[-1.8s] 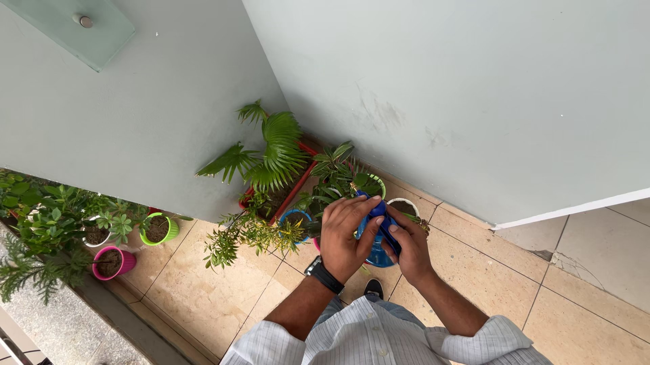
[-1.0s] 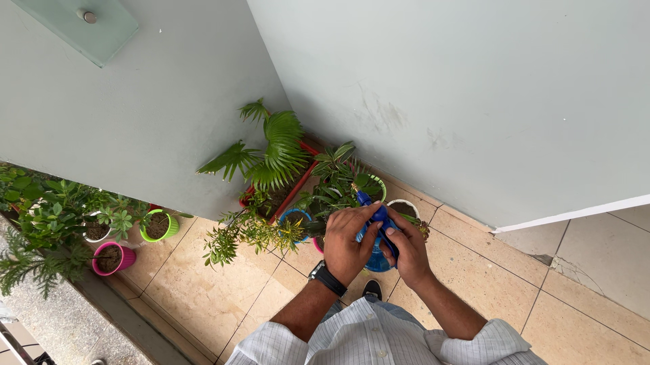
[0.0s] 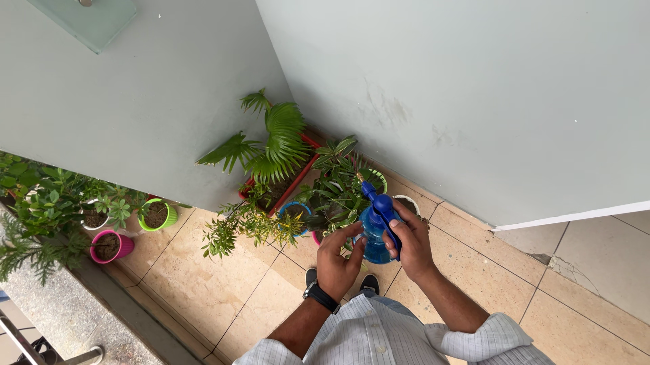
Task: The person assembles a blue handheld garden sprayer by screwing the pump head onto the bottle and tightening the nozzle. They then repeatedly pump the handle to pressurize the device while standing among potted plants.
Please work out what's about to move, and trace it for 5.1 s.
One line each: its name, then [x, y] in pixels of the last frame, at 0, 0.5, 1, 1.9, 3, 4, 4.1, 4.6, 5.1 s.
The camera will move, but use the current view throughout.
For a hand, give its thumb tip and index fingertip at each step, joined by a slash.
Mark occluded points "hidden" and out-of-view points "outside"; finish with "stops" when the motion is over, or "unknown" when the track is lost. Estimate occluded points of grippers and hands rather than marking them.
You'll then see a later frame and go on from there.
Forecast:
blue handheld pump sprayer: [378, 225] [365, 220] [349, 216] [310, 207] [284, 242] [262, 230] [261, 229] [264, 232] [282, 231]
left hand: [364, 240]/[360, 223] [370, 258]/[369, 240] [336, 226]/[322, 200] [308, 219]/[297, 208] [284, 246]/[297, 253] [265, 242]/[278, 241] [267, 241]/[279, 237] [274, 248]/[277, 236] [300, 261]/[288, 239]
right hand: [394, 221]/[384, 199] [385, 214]/[375, 193] [364, 210]/[356, 188] [324, 207]/[330, 186] [296, 246]/[304, 223] [268, 238]/[274, 212] [265, 235]/[269, 209] [273, 236]/[274, 209] [289, 239]/[289, 211]

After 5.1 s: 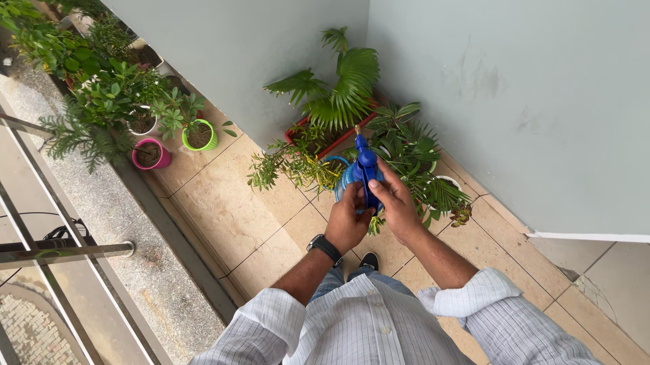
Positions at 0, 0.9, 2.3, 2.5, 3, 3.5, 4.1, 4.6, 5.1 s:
blue handheld pump sprayer: [361, 175] [406, 195] [467, 221] [468, 222] [465, 235] [465, 237] [468, 235] [480, 233] [504, 219]
left hand: [370, 210]/[363, 186] [408, 229]/[407, 203] [455, 254]/[462, 231] [455, 256]/[461, 232] [457, 270]/[460, 245] [457, 272]/[460, 246] [461, 271]/[463, 247] [470, 269]/[477, 241] [491, 255]/[501, 228]
right hand: [372, 184]/[373, 157] [417, 204]/[423, 178] [482, 234]/[491, 211] [482, 236]/[491, 213] [480, 249]/[488, 229] [481, 250]/[488, 230] [482, 250]/[489, 230] [500, 248]/[508, 228] [525, 234]/[533, 214]

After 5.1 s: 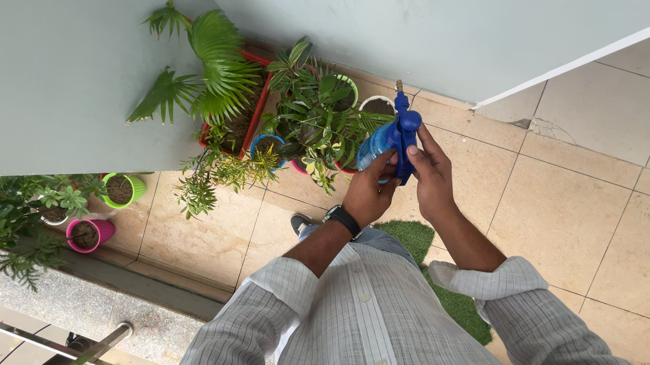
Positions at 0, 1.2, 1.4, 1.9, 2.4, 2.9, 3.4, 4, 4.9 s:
blue handheld pump sprayer: [391, 141] [265, 127] [244, 133] [207, 143] [166, 138] [126, 112] [112, 85] [127, 53] [244, 35]
left hand: [397, 181]/[394, 150] [287, 166]/[270, 133] [266, 170]/[249, 139] [236, 178]/[217, 148] [204, 173]/[176, 145] [167, 151]/[131, 119] [156, 127]/[119, 94] [166, 99]/[130, 58] [258, 86]/[243, 39]
right hand: [411, 149]/[415, 121] [275, 131]/[277, 98] [253, 137]/[257, 104] [218, 144]/[219, 113] [175, 137]/[171, 106] [132, 107]/[131, 77] [111, 79]/[109, 44] [128, 41]/[131, 8] [252, 24]/outside

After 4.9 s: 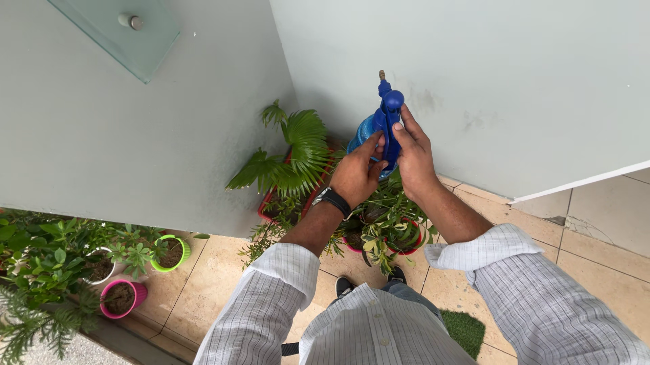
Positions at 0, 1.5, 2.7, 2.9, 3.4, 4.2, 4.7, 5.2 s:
blue handheld pump sprayer: [381, 130] [429, 183] [396, 242] [403, 244] [443, 239] [471, 174] [432, 141] [428, 131]
left hand: [382, 165]/[378, 132] [426, 217]/[432, 184] [400, 283]/[400, 250] [407, 284]/[410, 251] [443, 276]/[451, 246] [475, 209]/[472, 177] [444, 176]/[433, 144] [442, 169]/[429, 135]
right hand: [396, 125]/[399, 104] [451, 186]/[456, 165] [416, 253]/[418, 230] [425, 256]/[426, 233] [468, 252]/[470, 231] [497, 176]/[493, 155] [455, 137]/[449, 115] [452, 127]/[443, 104]

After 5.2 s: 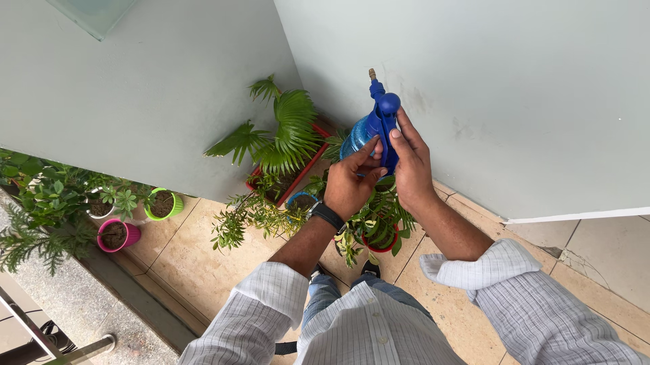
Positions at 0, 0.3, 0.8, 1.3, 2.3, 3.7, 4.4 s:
blue handheld pump sprayer: [374, 132] [391, 135] [436, 157] [457, 174] [424, 211] [441, 210] [429, 205]
left hand: [385, 173]/[377, 136] [400, 177]/[394, 137] [411, 190]/[415, 165] [325, 230]/[324, 217] [418, 216]/[429, 219] [424, 211]/[434, 220] [430, 190]/[426, 209]
right hand: [394, 131]/[395, 106] [413, 133]/[413, 109] [467, 149]/[464, 126] [498, 167]/[496, 144] [447, 221]/[445, 196] [440, 217]/[455, 197] [451, 202]/[465, 175]

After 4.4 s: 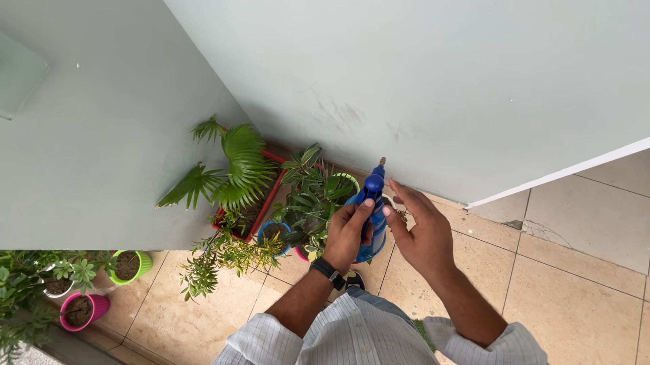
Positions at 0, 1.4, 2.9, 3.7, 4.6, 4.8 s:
blue handheld pump sprayer: [372, 215] [359, 234] [382, 209] [355, 177] [292, 146] [280, 144]
left hand: [368, 200]/[371, 219] [366, 224]/[366, 242] [385, 192]/[385, 211] [348, 155]/[353, 174] [295, 121]/[301, 143] [283, 118]/[290, 138]
right hand: [385, 210]/[393, 181] [369, 241]/[377, 203] [393, 212]/[400, 166] [355, 178]/[357, 126] [293, 149]/[297, 90] [279, 147]/[281, 86]

